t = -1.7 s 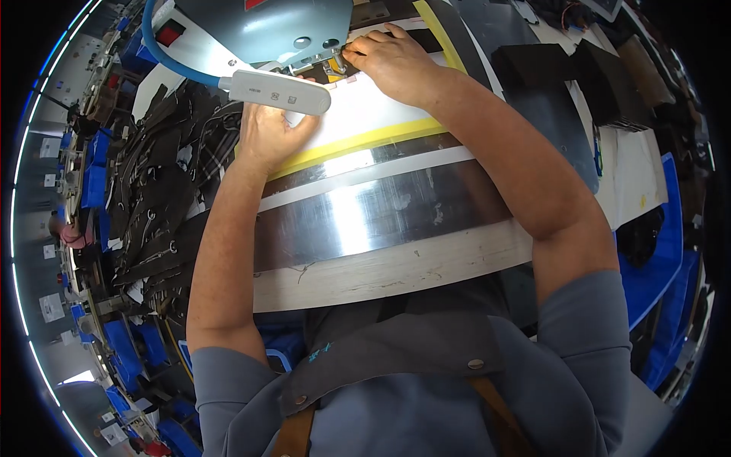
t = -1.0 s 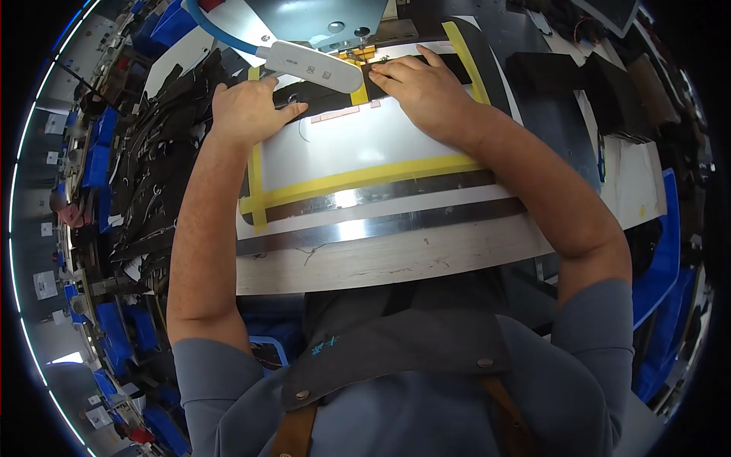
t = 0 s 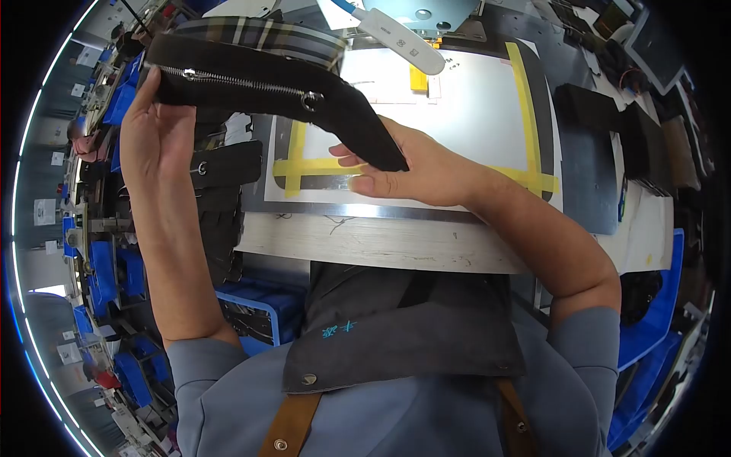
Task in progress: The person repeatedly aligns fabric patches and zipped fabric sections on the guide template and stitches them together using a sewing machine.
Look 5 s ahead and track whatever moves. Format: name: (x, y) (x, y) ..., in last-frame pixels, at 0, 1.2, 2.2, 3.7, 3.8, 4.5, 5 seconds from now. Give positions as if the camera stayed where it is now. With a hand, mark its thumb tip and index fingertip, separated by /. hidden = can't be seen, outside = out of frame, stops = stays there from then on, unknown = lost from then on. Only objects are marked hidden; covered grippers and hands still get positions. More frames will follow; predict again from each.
black zipped fabric section with plaid lining: (268, 87) (270, 95) (290, 87) (287, 85) (288, 85) (273, 85) (291, 88)
left hand: (152, 70)/(163, 56) (387, 70)/(376, 63) (405, 88)/(410, 69) (393, 82)/(399, 74) (395, 81)/(401, 73) (394, 83)/(396, 74) (240, 98)/(229, 92)
right hand: (353, 186)/(346, 141) (435, 90)/(433, 74) (436, 87)/(433, 72) (448, 90)/(441, 82) stops

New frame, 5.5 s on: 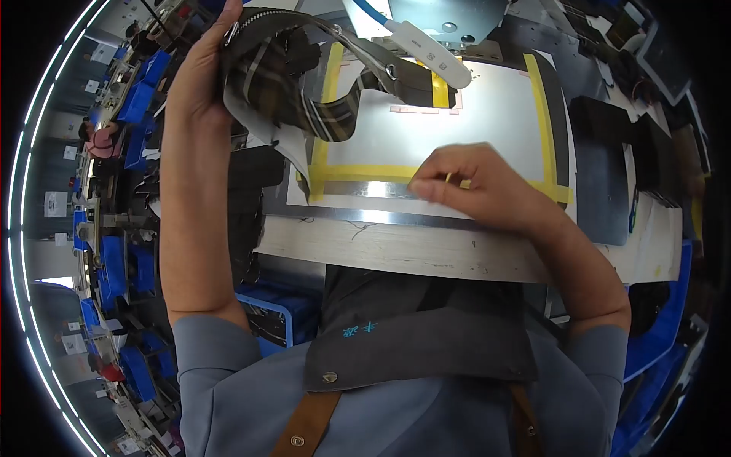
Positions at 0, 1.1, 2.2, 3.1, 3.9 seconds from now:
black zipped fabric section with plaid lining: (291, 71) (409, 106) (445, 117) (440, 125) (442, 123)
left hand: (228, 11)/(246, 16) (389, 131)/(395, 129) (444, 106)/(444, 91) (444, 73)/(433, 71) (439, 95)/(448, 77)
right hand: (420, 192)/(416, 186) (530, 89)/(524, 73) (468, 113)/(460, 91) (467, 110)/(460, 85) (464, 108)/(459, 87)

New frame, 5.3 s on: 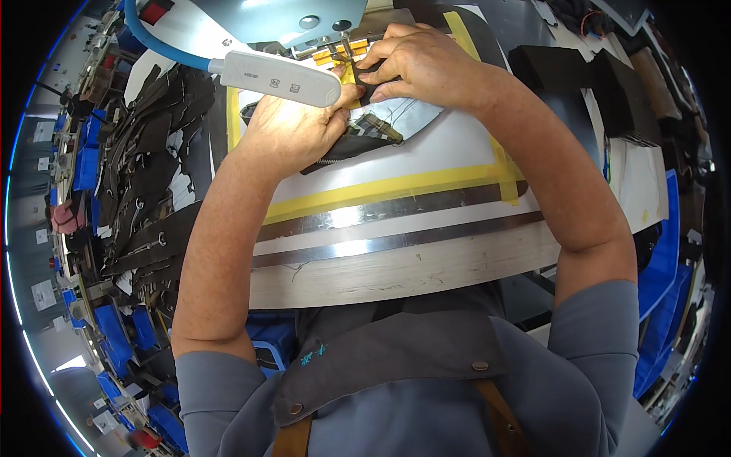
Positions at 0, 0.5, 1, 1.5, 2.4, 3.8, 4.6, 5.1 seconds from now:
black zipped fabric section with plaid lining: (352, 131) (350, 126) (360, 96) (349, 86) (328, 125) (363, 150) (673, 270) hidden
black zipped fabric section with plaid lining: (155, 241) (155, 241) (155, 241) (155, 241) (155, 241) (155, 241) (155, 241) (135, 269)
left hand: (341, 114)/(350, 98) (342, 111)/(350, 91) (343, 102)/(348, 89) (351, 126)/(336, 95) (286, 122)/(269, 125) (293, 203)/(298, 189) (188, 193)/(176, 174) (190, 234)/(175, 214)
right hand: (376, 102)/(371, 80) (376, 97)/(365, 74) (372, 74)/(361, 53) (370, 64)/(357, 42) (391, 106)/(365, 78) (478, 114)/(446, 100) (693, 285)/(702, 274) (592, 173)/(593, 153)

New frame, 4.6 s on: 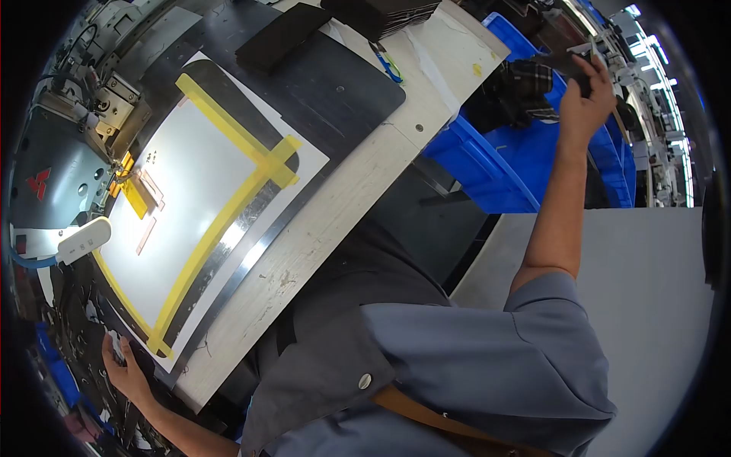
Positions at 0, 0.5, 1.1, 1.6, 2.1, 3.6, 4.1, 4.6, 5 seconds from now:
black zipped fabric section with plaid lining: (120, 383) (125, 421) (111, 426) (118, 372) (116, 337) (90, 300) (91, 293) stops
left hand: (119, 341)/(105, 333) (140, 370)/(122, 362) (111, 369)/(105, 380) (161, 273)/(138, 263) (122, 359)/(102, 346) (122, 196)/(124, 203) (150, 213)/(139, 196) (143, 216)/(139, 201) (143, 212)/(136, 196)
right hand: (572, 74)/(573, 55) (339, 89)/(329, 74) (189, 273)/(176, 273) (148, 258)/(154, 252) (154, 245)/(161, 236) (156, 191)/(149, 181) (153, 181)/(149, 176) (153, 187)/(149, 183) (153, 183)/(151, 182)

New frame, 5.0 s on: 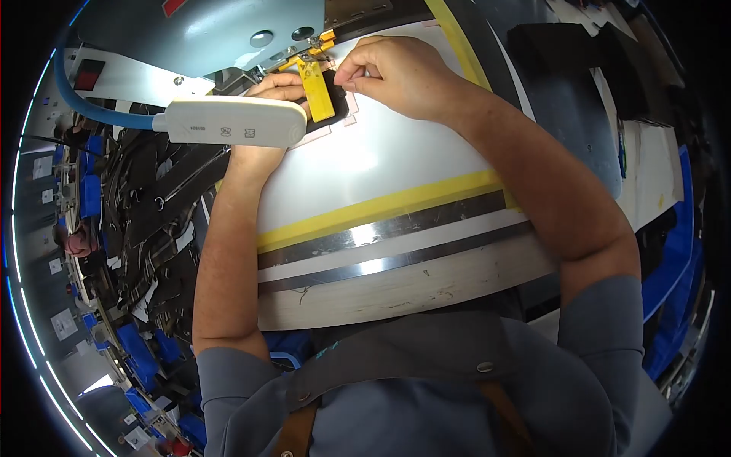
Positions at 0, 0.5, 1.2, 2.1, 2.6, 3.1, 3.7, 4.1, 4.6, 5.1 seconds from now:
black rectangular fabric patch: hidden hidden hidden hidden hidden (552, 45) (552, 45) (552, 45) (573, 39) (389, 111)
left hand: (309, 108)/(312, 85) (310, 110)/(313, 92) (319, 115)/(314, 91) (312, 112)/(308, 98) (285, 119)/(288, 108) (283, 117)/(286, 107) (340, 61)/(325, 71) (286, 90)/(278, 90) (282, 112)/(275, 106) (334, 104)/(317, 88)
right hand: (350, 87)/(345, 83) (352, 88)/(345, 78) (348, 97)/(343, 78) (370, 90)/(351, 87) (367, 87)/(348, 87) (366, 90)/(348, 87) (371, 97)/(352, 92) (476, 46)/(487, 24) (556, 47)/(565, 48) (381, 142)/(360, 125)

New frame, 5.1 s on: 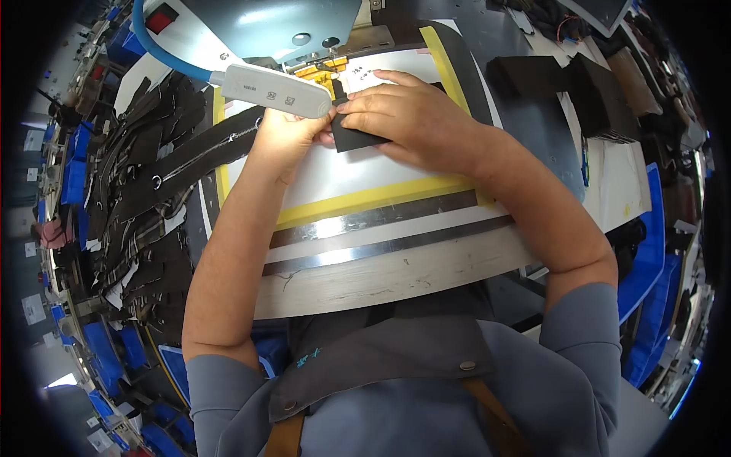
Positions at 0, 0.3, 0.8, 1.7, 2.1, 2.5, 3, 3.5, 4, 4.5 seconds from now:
black zipped fabric section with plaid lining: (206, 153) (204, 151) (204, 152) (204, 153) (204, 153) (200, 155) (200, 154) (197, 150) (196, 139) (189, 143)
black rectangular fabric patch: (383, 118) (390, 77) (390, 83) (398, 80) (396, 81) (395, 83) (397, 82) (397, 73) (391, 53) (389, 50)
left hand: (337, 108)/(323, 94) (321, 116)/(319, 88) (320, 131)/(333, 99) (321, 148)/(339, 112) (325, 147)/(338, 111) (326, 146)/(340, 112) (330, 145)/(343, 109) (329, 137)/(336, 101) (320, 140)/(329, 101) (277, 102)/(275, 91)
right hand: (375, 141)/(359, 124) (375, 102)/(359, 94) (376, 106)/(355, 98) (368, 99)/(343, 91) (367, 100)/(344, 90) (368, 101)/(346, 88) (366, 96)/(349, 85) (364, 89)/(346, 75) (360, 65)/(339, 55) (364, 63)/(340, 54)

